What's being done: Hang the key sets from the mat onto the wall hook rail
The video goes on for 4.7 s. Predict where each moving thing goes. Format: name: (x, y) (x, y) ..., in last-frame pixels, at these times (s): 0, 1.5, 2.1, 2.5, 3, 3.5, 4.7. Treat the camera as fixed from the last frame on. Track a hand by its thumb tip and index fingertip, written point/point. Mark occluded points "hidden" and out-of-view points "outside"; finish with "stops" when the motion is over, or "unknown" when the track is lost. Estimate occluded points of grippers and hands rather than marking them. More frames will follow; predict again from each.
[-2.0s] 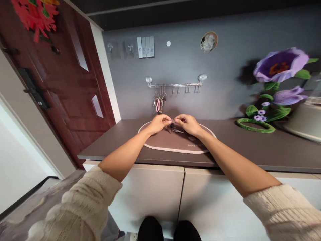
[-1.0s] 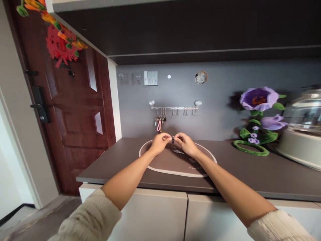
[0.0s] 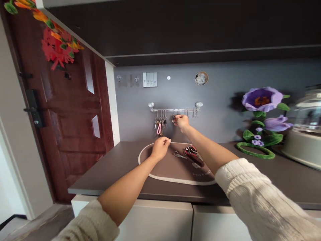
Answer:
small silver key set: (180, 155) (180, 155) (180, 155) (178, 155) (176, 154) (176, 150) (179, 145)
left hand: (170, 140)/(170, 144) (171, 142)/(171, 144) (173, 151)/(174, 150) (173, 153)/(175, 154) (173, 149)/(174, 152) (173, 146)/(173, 147) (176, 143)/(176, 145)
right hand: (176, 117)/(175, 117) (177, 122)/(176, 124) (180, 146)/(178, 147) (180, 151)/(178, 152) (179, 152)/(178, 152) (178, 148)/(177, 147) (181, 140)/(182, 142)

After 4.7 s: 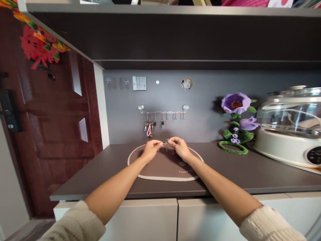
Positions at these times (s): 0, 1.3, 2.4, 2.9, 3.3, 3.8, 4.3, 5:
small silver key set: (167, 145) (166, 124) stops
key set with red strap: (175, 151) (175, 151) (175, 151) (175, 151) (175, 153) (172, 150) (172, 145) (170, 140)
left hand: (164, 143)/(164, 145) (163, 145)/(163, 148) (172, 149)/(171, 152) (175, 153)/(171, 154) (174, 155)/(171, 156) (170, 148)/(170, 150) (171, 138)/(170, 139) (170, 132)/(170, 132)
right hand: (168, 141)/(169, 143) (168, 120)/(168, 121) (181, 138)/(180, 138) (181, 142)/(180, 141) (181, 142)/(180, 142) (181, 142)/(180, 142) (179, 142)/(179, 142) (175, 140)/(174, 141)

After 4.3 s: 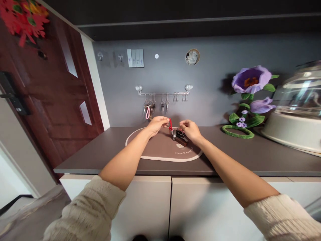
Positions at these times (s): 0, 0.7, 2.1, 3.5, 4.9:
key set with red strap: (172, 128) (169, 122) (174, 122) (175, 106) (174, 109)
left hand: (170, 120)/(170, 121) (169, 113)/(169, 114) (169, 120)/(169, 122) (169, 120)/(168, 120) (167, 121)/(167, 120)
right hand: (180, 125)/(180, 125) (175, 122)/(174, 123) (176, 114)/(176, 115) (178, 99)/(176, 100) (176, 102)/(176, 101)

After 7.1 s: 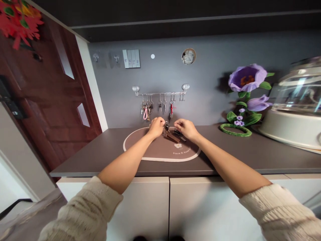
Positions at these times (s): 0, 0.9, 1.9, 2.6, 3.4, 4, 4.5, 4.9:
key set with brown fob: (170, 133) (169, 129) (176, 117) (177, 107) (177, 110) (175, 111) stops
left hand: (163, 122)/(165, 124) (168, 114)/(169, 115) (166, 119)/(168, 123) (165, 120)/(167, 123) (165, 120)/(167, 123) (167, 123)/(168, 125) (166, 127)/(168, 128) (165, 128)/(166, 129)
right hand: (175, 125)/(174, 126) (173, 119)/(173, 119) (180, 108)/(180, 111) (179, 102)/(178, 100) (178, 105)/(177, 105) (180, 110)/(180, 110) (178, 129)/(177, 129) (173, 131)/(175, 131)

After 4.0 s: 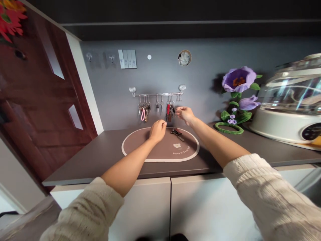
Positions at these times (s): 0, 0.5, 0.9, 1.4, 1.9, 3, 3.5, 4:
key ring with dark and silver keys: (177, 134) (177, 134) (172, 132) (170, 131) (172, 129) (181, 108) stops
right hand: (177, 110)/(177, 110) (176, 129)/(175, 129) (171, 131)/(173, 131) (170, 130)/(171, 131) (170, 124)/(172, 126) (183, 102)/(181, 103) (181, 100)/(181, 100) (180, 103)/(180, 104)

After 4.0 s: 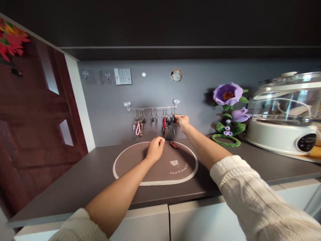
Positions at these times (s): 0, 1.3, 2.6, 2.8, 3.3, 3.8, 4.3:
key set with red tag: (174, 145) (176, 145) (169, 140) (168, 140) (167, 141) stops
left hand: (163, 139)/(165, 143) (162, 142)/(164, 142) (162, 139)/(165, 141) (161, 138)/(164, 140) (162, 136)/(162, 136) (164, 137)/(165, 137) (165, 137)/(166, 138)
right hand: (174, 116)/(175, 117) (174, 146)/(173, 146) (171, 135)/(171, 137) (171, 136)/(171, 137) (170, 139)/(169, 140) (168, 139)/(167, 136) (168, 138)/(169, 139)

